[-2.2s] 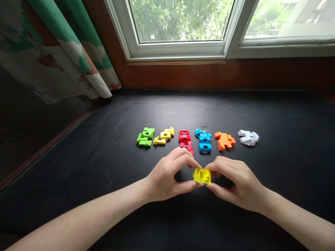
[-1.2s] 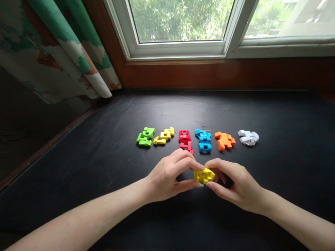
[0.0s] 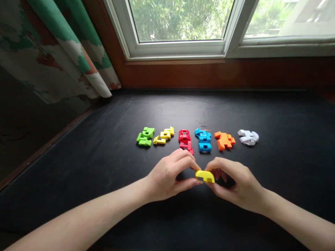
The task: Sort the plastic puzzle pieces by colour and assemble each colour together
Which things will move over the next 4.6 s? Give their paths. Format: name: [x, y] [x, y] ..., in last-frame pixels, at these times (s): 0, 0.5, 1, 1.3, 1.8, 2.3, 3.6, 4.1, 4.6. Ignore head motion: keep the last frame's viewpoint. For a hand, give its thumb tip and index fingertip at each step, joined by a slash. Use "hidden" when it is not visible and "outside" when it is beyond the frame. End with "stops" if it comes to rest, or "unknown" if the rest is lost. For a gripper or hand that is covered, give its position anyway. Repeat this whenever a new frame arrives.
yellow puzzle piece with square hole: [205, 176] [204, 179] [203, 179] [204, 178] [204, 181] [174, 155] [164, 150] [163, 147] [163, 146]
left hand: [202, 181]/[200, 174] [201, 181]/[200, 175] [202, 181]/[200, 174] [205, 189]/[204, 175] [203, 183]/[203, 179] [173, 157]/[172, 150] [163, 152]/[160, 147] [162, 149]/[159, 144] [163, 149]/[160, 144]
right hand: [212, 179]/[207, 177] [208, 185]/[205, 177] [209, 184]/[205, 177] [210, 184]/[206, 177] [210, 184]/[205, 179] [211, 178]/[204, 168] [211, 177]/[203, 173] stops

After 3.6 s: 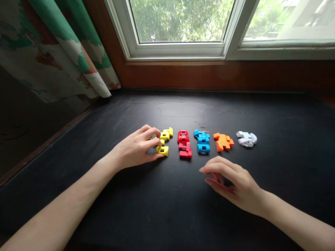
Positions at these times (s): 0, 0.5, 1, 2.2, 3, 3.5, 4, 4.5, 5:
yellow puzzle piece with square hole: [163, 151] [162, 148] [162, 147] [160, 144] stops
white puzzle pieces: [247, 139] [247, 139] [247, 139] [247, 139] [247, 139] [247, 138] [246, 138] [254, 134] [254, 128]
left hand: [162, 152]/[159, 148] [161, 149]/[158, 145] [162, 150]/[159, 145] [188, 190]/[191, 183] [187, 188]/[192, 187] [188, 194]/[198, 192] [189, 192]/[198, 189] [190, 189]/[199, 187] [190, 187]/[199, 185]
right hand: [209, 179]/[201, 174] [210, 179]/[202, 175] [208, 179]/[201, 175] [207, 172]/[202, 174] [222, 161]/[217, 160] [242, 143]/[242, 124] [243, 142]/[237, 131] [252, 135]/[244, 127] [250, 129]/[248, 129]

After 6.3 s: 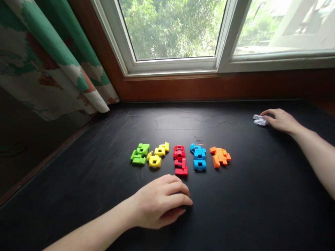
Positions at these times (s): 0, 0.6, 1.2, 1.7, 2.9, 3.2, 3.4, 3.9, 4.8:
orange puzzle pieces: [220, 157] [220, 157] [222, 160] [255, 147] [242, 123] stops
blue puzzle pieces: [199, 157] [199, 157] [199, 157] [199, 157] [199, 157] [199, 157] [199, 158] [226, 160] [274, 137]
left hand: [184, 209]/[194, 206] [183, 211]/[193, 210] [182, 212]/[192, 210] [182, 211]/[192, 209] [181, 207]/[191, 206] [181, 207]/[190, 206] [180, 207]/[190, 206] [181, 206]/[190, 206] [181, 203]/[190, 204]
right hand: [263, 116]/[260, 118] [255, 121]/[252, 114] [219, 166]/[214, 149] [254, 151]/[248, 139] [241, 129]/[233, 119] [207, 165]/[199, 146] [200, 172]/[190, 151] [228, 173]/[219, 153] [273, 141]/[272, 132]

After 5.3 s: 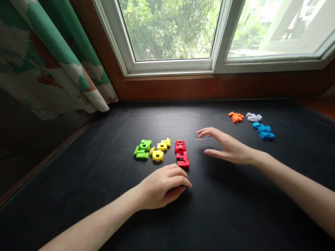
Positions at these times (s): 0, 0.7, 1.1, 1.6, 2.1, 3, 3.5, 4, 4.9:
yellow puzzle piece with square hole: [158, 155] [158, 155] [158, 155] [158, 155] [158, 155] [188, 166] [261, 170] [287, 156] [291, 158]
red puzzle pieces: [182, 153] [193, 156] [229, 148] [246, 132] stops
yellow puzzle pieces: [162, 146] [162, 146] [162, 146] [162, 146] [162, 146] [186, 160] [258, 163] [287, 151] [293, 152]
left hand: [184, 187]/[192, 189] [181, 187]/[191, 192] [183, 187]/[192, 192] [183, 186]/[193, 190] [175, 181]/[184, 187] [169, 195]/[176, 202] [172, 194]/[181, 198] [174, 188]/[182, 193] [148, 160]/[154, 138]
right hand: [204, 152]/[199, 139] [190, 167]/[186, 157] [225, 157]/[223, 149] [241, 138]/[241, 131] [196, 150]/[192, 142] [186, 170]/[181, 160] [258, 173]/[251, 159] [282, 155]/[278, 147] [227, 172]/[217, 158]

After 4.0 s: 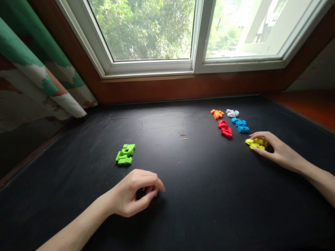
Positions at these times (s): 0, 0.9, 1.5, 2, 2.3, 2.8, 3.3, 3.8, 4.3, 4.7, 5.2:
green puzzle pieces: [125, 155] [124, 156] [153, 167] [163, 170] [209, 164] [235, 151] stops
left hand: [154, 192]/[163, 195] [129, 165]/[135, 142] [152, 175]/[156, 146] [141, 161]/[146, 142] [142, 163]/[147, 143] [142, 165]/[151, 146] [159, 185]/[170, 168] [160, 187]/[170, 168] stops
right hand: [254, 146]/[251, 139] [206, 168]/[197, 156] [181, 182]/[171, 164] [161, 180]/[156, 170] [209, 170]/[203, 159] [231, 156]/[228, 145] [190, 174]/[180, 166] [193, 178]/[182, 165] [193, 178]/[183, 165] unknown

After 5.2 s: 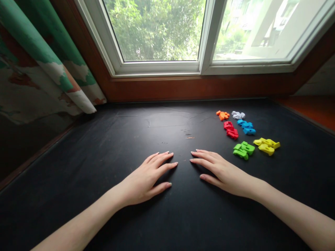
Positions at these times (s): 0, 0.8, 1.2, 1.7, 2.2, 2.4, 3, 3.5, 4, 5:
white puzzle pieces: [238, 115] [238, 115] [238, 115] [230, 119] [224, 122] [216, 128] [205, 132] [212, 133] [190, 141] [166, 147]
orange puzzle pieces: [223, 115] [223, 115] [223, 115] [216, 114] [207, 117] [201, 119] [195, 128] [197, 131] [191, 133] [174, 139]
blue puzzle pieces: [247, 127] [247, 127] [247, 127] [232, 125] [230, 130] [226, 134] [221, 137] [228, 136] [199, 139] [178, 147]
red puzzle pieces: [231, 130] [231, 130] [231, 130] [227, 129] [227, 135] [228, 142] [229, 144] [229, 144] [211, 155] [204, 165]
yellow puzzle pieces: [267, 144] [267, 144] [267, 144] [267, 144] [267, 144] [267, 144] [267, 144] [264, 145] [215, 143] [198, 147]
green puzzle pieces: [243, 150] [243, 150] [243, 150] [243, 150] [243, 151] [245, 154] [246, 155] [246, 155] [240, 167] [195, 143]
right hand: [201, 175]/[190, 162] [212, 157]/[202, 146] [239, 107]/[238, 109] [219, 112]/[216, 112] [215, 115]/[211, 117] [208, 120]/[205, 120] [201, 123]/[196, 124] [260, 132]/[255, 133] [204, 135]/[199, 132] [198, 136]/[190, 132]

